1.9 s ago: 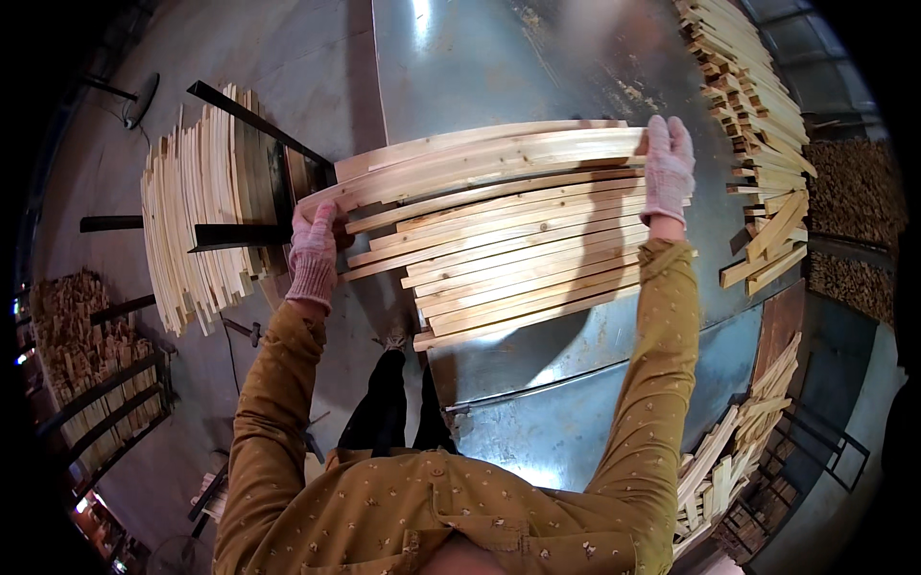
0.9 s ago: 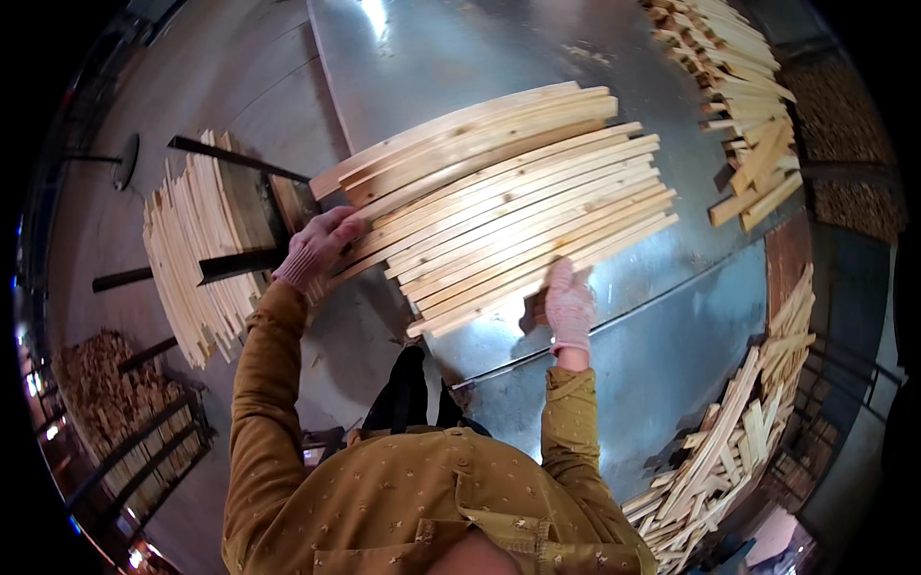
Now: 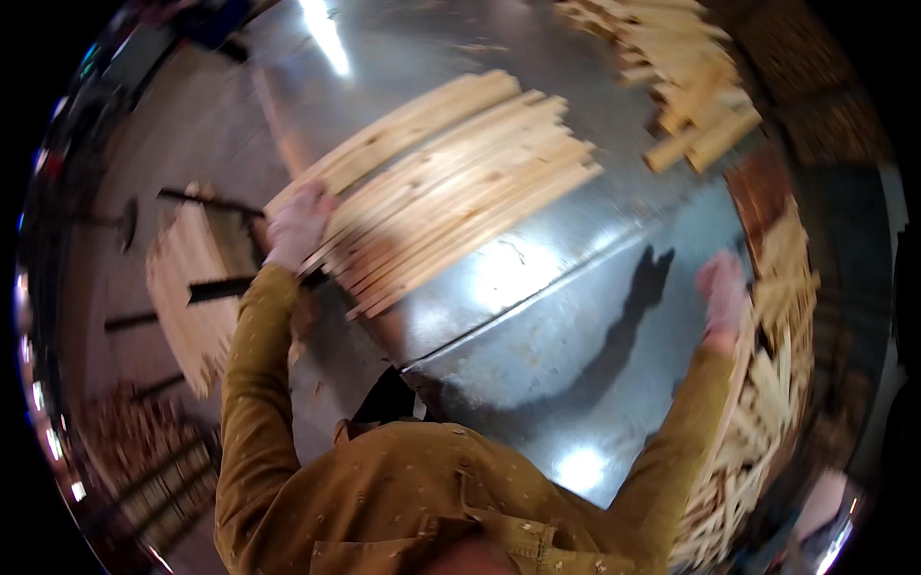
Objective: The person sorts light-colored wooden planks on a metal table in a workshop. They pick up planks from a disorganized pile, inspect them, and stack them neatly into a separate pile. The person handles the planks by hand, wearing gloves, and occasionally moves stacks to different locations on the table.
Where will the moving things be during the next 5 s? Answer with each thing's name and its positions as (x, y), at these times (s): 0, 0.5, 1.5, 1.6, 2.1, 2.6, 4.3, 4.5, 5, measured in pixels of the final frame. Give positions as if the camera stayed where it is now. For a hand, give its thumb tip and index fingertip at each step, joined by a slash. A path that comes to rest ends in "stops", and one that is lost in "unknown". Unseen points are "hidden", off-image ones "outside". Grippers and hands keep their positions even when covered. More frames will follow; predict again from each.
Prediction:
yellowish wooden plank: hidden (400, 192) (358, 207) (349, 239) (273, 275) (229, 479) hidden hidden hidden
pale curved wooden plank: (377, 131) (377, 131) (377, 131) (377, 131) (377, 131) (377, 131) (360, 127) (398, 122) (424, 143)
left hand: (329, 199)/(319, 185) (359, 219)/(355, 208) (272, 292)/(275, 262) (259, 301)/(262, 279) (250, 367)/(231, 343) (269, 491)/(262, 482) (331, 151)/(307, 139) (362, 157)/(349, 148) (388, 206)/(370, 157)
right hand: (726, 251)/(714, 257) (443, 267)/(489, 251) (452, 237)/(481, 222) (440, 243)/(481, 191) (374, 353)/(359, 305) (334, 496)/(296, 471) (422, 287)/(454, 265) (407, 260)/(455, 248) (416, 256)/(452, 243)

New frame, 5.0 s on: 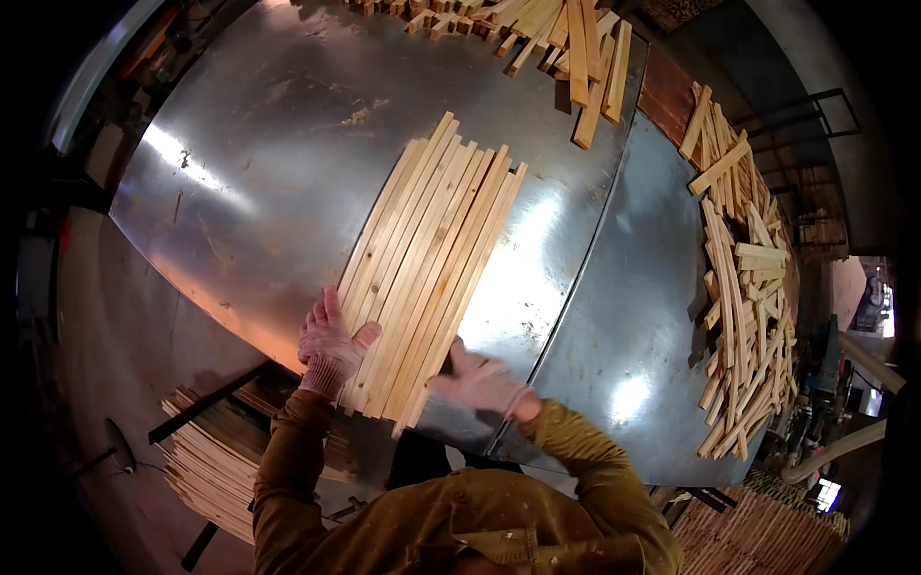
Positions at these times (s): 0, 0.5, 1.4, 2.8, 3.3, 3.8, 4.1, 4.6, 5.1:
pale curved wooden plank: (367, 244) (352, 270) hidden hidden hidden hidden hidden hidden hidden
row of aligned wooden planks: (424, 273) (421, 266) (384, 265) stops
pair of light wooden planks: hidden hidden hidden (699, 312) (686, 346) (655, 367) (590, 339) (585, 364) (585, 364)
pale flat wooden plank: hidden hidden hidden hidden hidden (708, 333) (662, 355) (669, 368) (668, 347)
left hand: (373, 328)/(322, 287) (430, 355)/(391, 315) (257, 564)/(247, 569) (688, 356)/(682, 356) (678, 361)/(675, 361) (667, 377)/(657, 376) (595, 380)/(570, 380) (659, 378)/(653, 371) (671, 384)/(656, 372)
right hand: (434, 364)/(455, 327) (508, 136)/(517, 121) (499, 294)/(499, 278) (698, 360)/(703, 341) (698, 405)/(715, 384) (704, 377)/(725, 358) (660, 421)/(683, 396) (669, 428)/(677, 406) (701, 300)/(700, 287)

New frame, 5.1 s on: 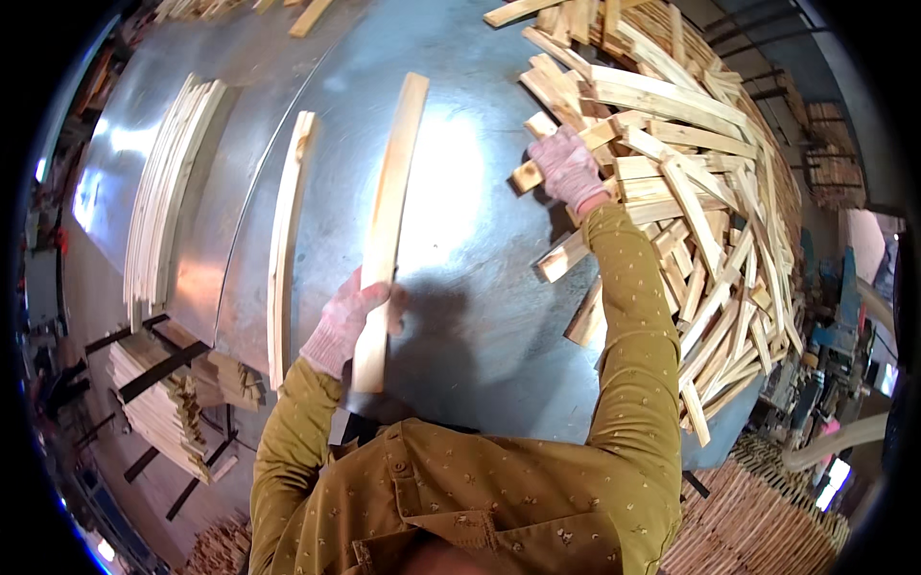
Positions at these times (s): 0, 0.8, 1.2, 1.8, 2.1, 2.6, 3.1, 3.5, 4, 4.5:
pale flat wooden plank: (386, 230) (362, 214) (239, 227) (178, 310) outside (378, 569) (382, 570) hidden hidden hidden
tan knotted wooden plank: (568, 154) (471, 289) (364, 263) (301, 274) stops
left hand: (384, 284)/(393, 271) (353, 294)/(343, 264) (250, 308)/(241, 287) (234, 379)/(217, 364) (308, 572)/(309, 573) (376, 563)/(380, 563) (380, 564)/(381, 565) (362, 565)/(358, 565) (357, 468)/(346, 454) (570, 131)/(552, 97)
right hand: (541, 173)/(533, 154) (469, 351)/(461, 318) (360, 306)/(374, 292) (332, 311)/(330, 289) (330, 293)/(337, 271) (376, 299)/(378, 286) (431, 337)/(422, 308) (402, 404)/(399, 380) (589, 250)/(623, 243) (611, 163)/(621, 161)

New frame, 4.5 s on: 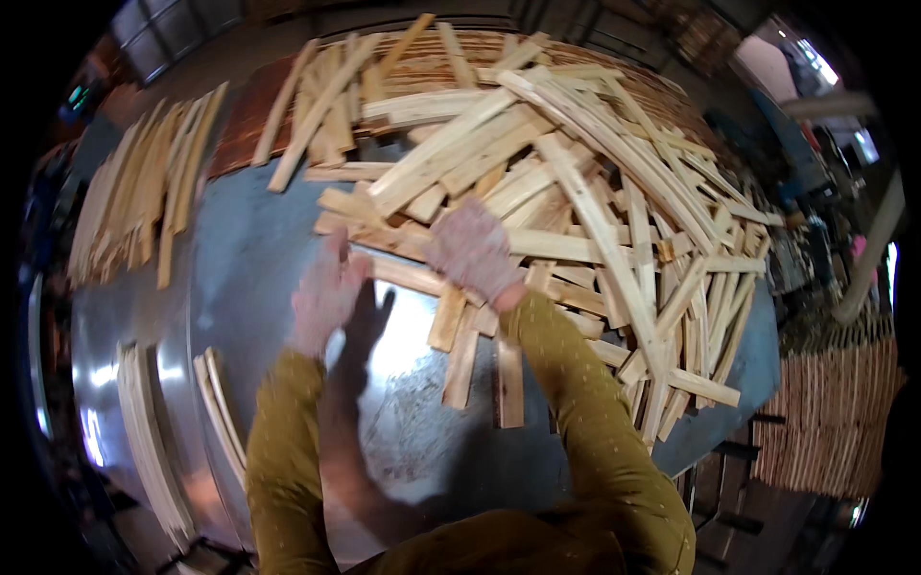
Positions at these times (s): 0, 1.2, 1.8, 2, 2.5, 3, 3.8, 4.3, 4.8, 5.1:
light wooden plank: (396, 273) (299, 474) (312, 468) (284, 448) (243, 450) hidden hidden hidden (253, 480) (253, 480)
light wooden plank: hidden (403, 459) (318, 464) (289, 440) (252, 445) hidden hidden hidden (261, 478) (261, 478)
knotted wooden plank: hidden (360, 479) (396, 458) (425, 440) (422, 437) (718, 482) (691, 434) hidden hidden hidden
dark-streaked wooden plank: hidden hidden hidden hidden hidden hidden hidden (607, 308) (422, 481) (428, 418)
yellowish flat wooden plank: hidden hidden hidden hidden hidden hidden hidden hidden (499, 219) (444, 418)
left hand: (366, 260)/(342, 233) (319, 520)/(345, 504) (362, 527)/(361, 508) (339, 523)/(319, 513) (302, 526)/(259, 514) (458, 453)/(422, 419) (546, 271)/(520, 285) (603, 365)/(576, 335) (428, 477)/(430, 462) (444, 418)/(456, 400)
right hand: (436, 248)/(448, 235) (377, 456)/(363, 450) (362, 474)/(382, 429) (408, 472)/(441, 431) (437, 490)/(454, 465) (697, 492)/(702, 489) (689, 435)/(692, 430) (768, 456)/(770, 448) (537, 318)/(553, 278) (483, 444)/(464, 429)

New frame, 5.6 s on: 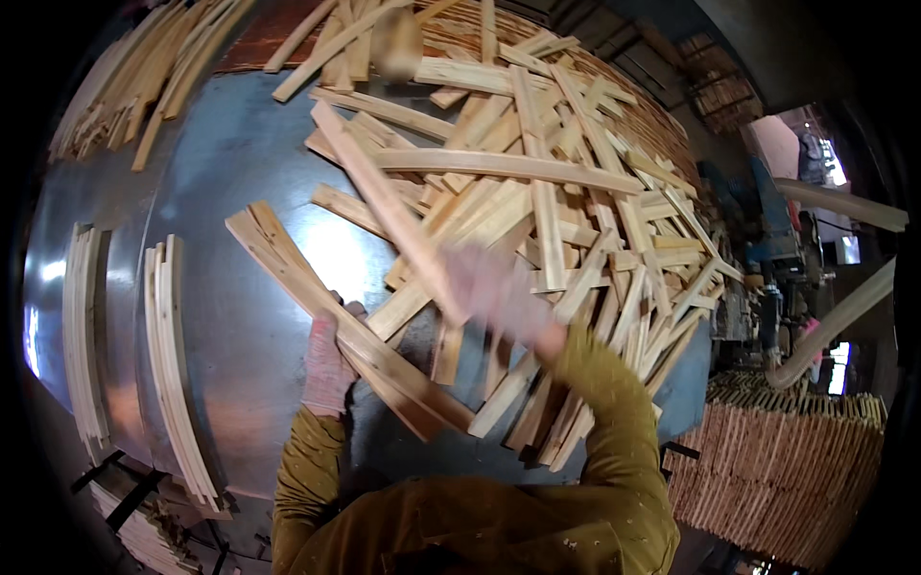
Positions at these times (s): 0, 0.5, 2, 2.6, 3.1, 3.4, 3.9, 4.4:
dark-streaked wooden plank: (334, 323) (344, 327) (285, 344) (275, 353) (290, 349) (306, 318) (329, 320) (627, 516)
yellowish flat wooden plank: (350, 323) (357, 322) (265, 352) (255, 364) (271, 364) (271, 358) (271, 358) (257, 361)
pinkish wooden plank: (389, 208) (383, 229) (281, 345) (254, 367) (217, 379) (227, 373) (315, 336) (315, 336)
curved wooden plank: (504, 164) (503, 133) (127, 338) (123, 369) stops
left hand: (335, 311)/(343, 300) (361, 320)/(355, 314) (136, 386)/(123, 372) (258, 441)/(270, 408) (215, 430)/(236, 427) (239, 434)/(250, 430) (283, 388)/(260, 359) (302, 354)/(274, 323)
right hand: (456, 281)/(449, 253) (505, 170)/(532, 145) (272, 387)/(291, 361) (264, 369)/(276, 367) (276, 368)/(297, 358) (311, 370)/(335, 341) (318, 458)/(333, 429) (578, 524)/(579, 525)

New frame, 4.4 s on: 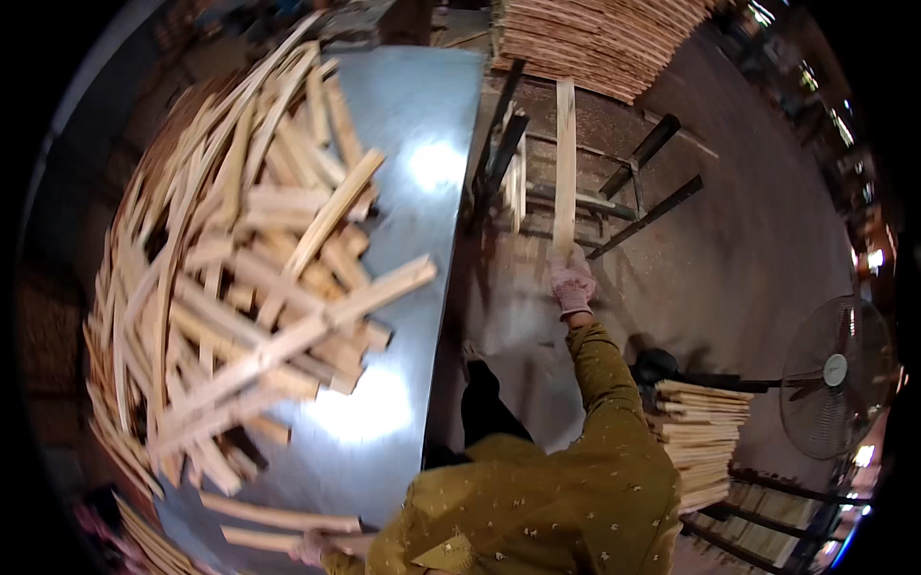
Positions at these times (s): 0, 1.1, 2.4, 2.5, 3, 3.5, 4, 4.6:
yellowish flat wooden plank: (295, 543) (311, 534) outside stops
pinkish wooden plank: (281, 516) (281, 516) (317, 544) (326, 537) (314, 549) (334, 561) (334, 561) hidden
orange-tinted wooden plank: hidden (230, 514) (230, 514) (230, 514) (231, 522) (238, 537) (213, 557) hidden
left hand: (294, 512)/(275, 524) (323, 542)/(318, 544) (344, 565)/(324, 571) (348, 558)/(331, 563) (345, 571)/outside (301, 563)/(304, 551) outside (190, 527)/(189, 522)
right hand: (554, 256)/(561, 251) (379, 323)/(359, 318) (337, 568)/(322, 568) (293, 551)/(271, 554) (234, 520)/(257, 536) (264, 552)/(273, 549) (264, 432)/(233, 398) (253, 366)/(222, 344)

